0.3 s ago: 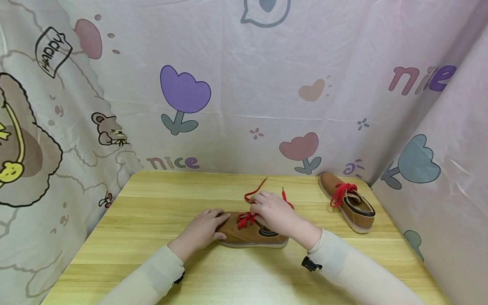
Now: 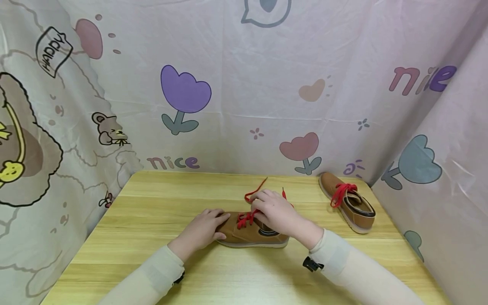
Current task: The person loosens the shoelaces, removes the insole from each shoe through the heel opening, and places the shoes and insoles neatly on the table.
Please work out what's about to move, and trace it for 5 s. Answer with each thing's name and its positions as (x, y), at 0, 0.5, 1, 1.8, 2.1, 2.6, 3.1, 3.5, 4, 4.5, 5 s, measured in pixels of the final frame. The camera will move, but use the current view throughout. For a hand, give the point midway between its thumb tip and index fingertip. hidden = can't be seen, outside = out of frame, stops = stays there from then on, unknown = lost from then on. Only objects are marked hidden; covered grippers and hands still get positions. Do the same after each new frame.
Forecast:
red shoelace: (249, 214) (252, 213) (253, 212) (255, 210) (255, 210) (256, 209) (262, 205) (268, 200) (271, 197) (260, 210) (260, 210)
right hand: (248, 216) (249, 211) (249, 213) (261, 203) (257, 208) (263, 206) (277, 189) (285, 173) (295, 162) (287, 180) (276, 201)

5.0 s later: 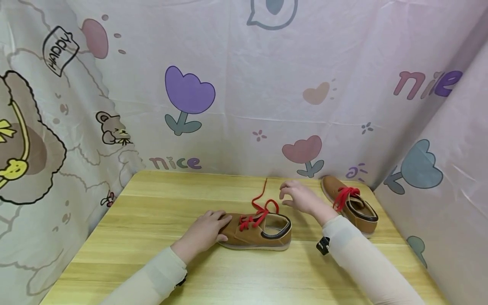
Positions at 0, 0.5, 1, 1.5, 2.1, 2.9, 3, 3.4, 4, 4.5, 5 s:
red shoelace: (262, 212) (261, 212) (261, 212) (266, 206) (271, 199) (261, 210) stops
right hand: (278, 203) (272, 212) (269, 213) (277, 194) (288, 172) (287, 170) (286, 171) (281, 180) (275, 191) (272, 204) (269, 214)

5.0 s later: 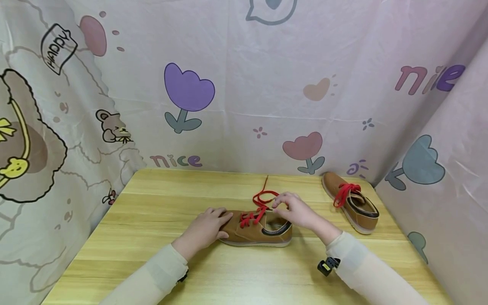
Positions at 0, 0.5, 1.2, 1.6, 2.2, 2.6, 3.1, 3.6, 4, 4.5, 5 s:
left hand: (226, 226) (226, 226) (226, 218) (223, 217) (221, 222) (223, 215) (226, 209) (225, 216) (227, 213) (229, 203) (233, 198)
right hand: (269, 212) (270, 214) (272, 216) (271, 215) (271, 215) (271, 219) (271, 222) (268, 218) (266, 219) (263, 222) (259, 225)

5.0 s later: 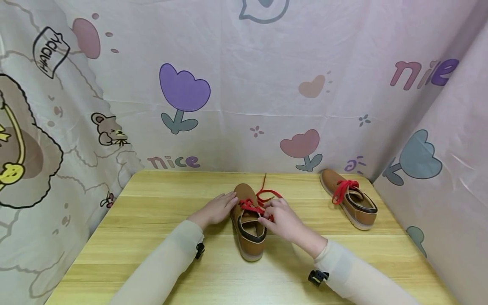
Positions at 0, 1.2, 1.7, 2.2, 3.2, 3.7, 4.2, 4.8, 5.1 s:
left hand: (231, 197) (232, 203) (234, 214) (229, 213) (233, 206) (230, 202) (225, 205) stops
right hand: (258, 224) (254, 219) (253, 215) (260, 216) (253, 209) (255, 203) (261, 204) stops

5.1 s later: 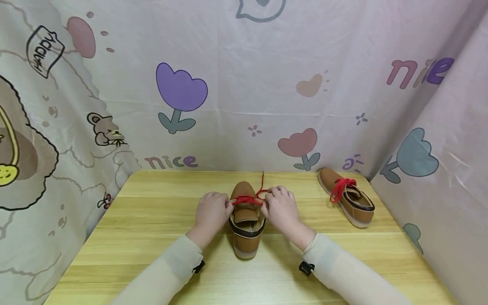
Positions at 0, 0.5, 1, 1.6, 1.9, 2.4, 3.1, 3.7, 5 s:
left hand: (222, 208) (230, 209) (224, 200) (229, 189) (232, 190) (230, 192) (229, 190) (218, 195) (214, 199)
right hand: (261, 204) (256, 206) (255, 210) (257, 217) (256, 218) (257, 216) (262, 222) (260, 216) (266, 218)

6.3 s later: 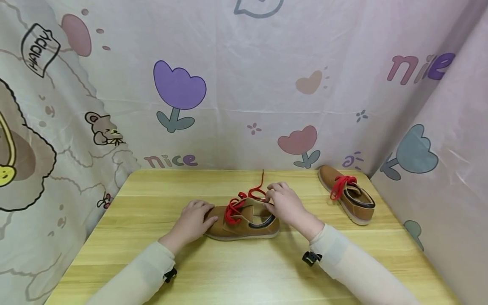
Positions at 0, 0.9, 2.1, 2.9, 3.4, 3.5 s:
right hand: (261, 206) (250, 218) (253, 217) (251, 200) (249, 206) (250, 205)

